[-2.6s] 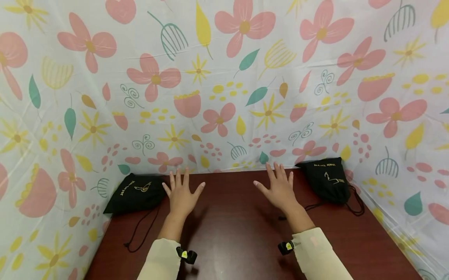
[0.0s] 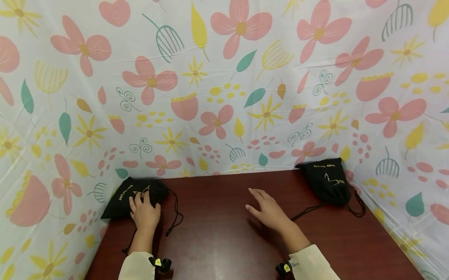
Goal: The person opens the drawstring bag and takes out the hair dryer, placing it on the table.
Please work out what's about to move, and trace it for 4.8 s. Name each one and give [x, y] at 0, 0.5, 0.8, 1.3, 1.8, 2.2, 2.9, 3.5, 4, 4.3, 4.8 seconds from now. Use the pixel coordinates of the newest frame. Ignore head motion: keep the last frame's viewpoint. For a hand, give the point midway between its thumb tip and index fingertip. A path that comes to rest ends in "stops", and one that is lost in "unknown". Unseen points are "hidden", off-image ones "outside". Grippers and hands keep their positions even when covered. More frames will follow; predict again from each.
black drawstring bag with gold print: [137, 197] [138, 197] [140, 196] [145, 196] [151, 196] [157, 196] [163, 197] [171, 198] [179, 198] [184, 199] [192, 199]
left hand: [160, 197] [160, 199] [162, 199] [167, 201] [171, 203] [176, 204] [183, 207] [190, 208] [196, 210] [201, 210] [208, 211]
right hand: [255, 198] [251, 198] [249, 197] [245, 196] [241, 197] unknown

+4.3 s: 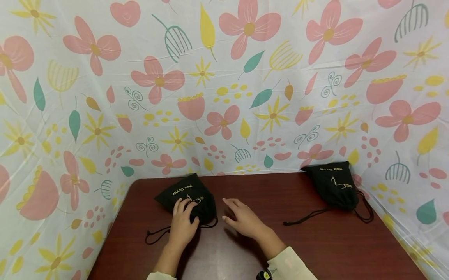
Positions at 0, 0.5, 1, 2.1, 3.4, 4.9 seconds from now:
black drawstring bag with gold print: [188, 198] [196, 199] [204, 198] [216, 198] [223, 194] [223, 195]
left hand: [205, 211] [212, 212] [219, 212] [225, 207] [231, 198] [230, 216]
right hand: [230, 208] [228, 213] [229, 215] [235, 220] [240, 212] [238, 218]

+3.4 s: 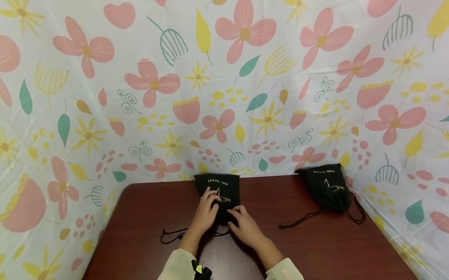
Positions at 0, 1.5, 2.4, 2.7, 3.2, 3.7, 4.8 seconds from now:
left hand: [226, 202] [226, 220] stops

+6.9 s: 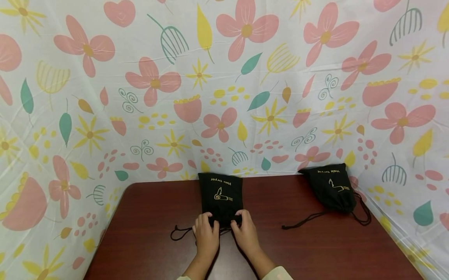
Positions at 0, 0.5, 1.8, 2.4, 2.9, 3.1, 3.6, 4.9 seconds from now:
right hand: [241, 218] [243, 217] [246, 216] [245, 216] [246, 215] [247, 215] [249, 214] [252, 216]

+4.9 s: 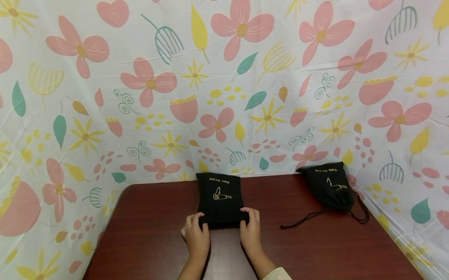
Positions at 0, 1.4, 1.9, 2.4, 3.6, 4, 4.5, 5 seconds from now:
right hand: [250, 216] [251, 217] [246, 217] [246, 215] [245, 212] [241, 212] [235, 216] [222, 229]

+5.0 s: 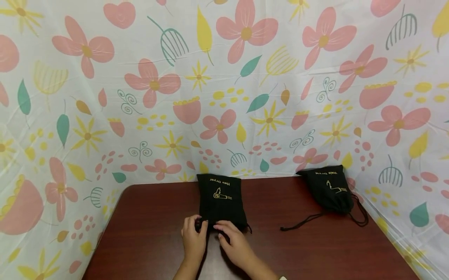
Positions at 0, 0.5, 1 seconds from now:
right hand: [223, 231] [227, 227] [232, 225]

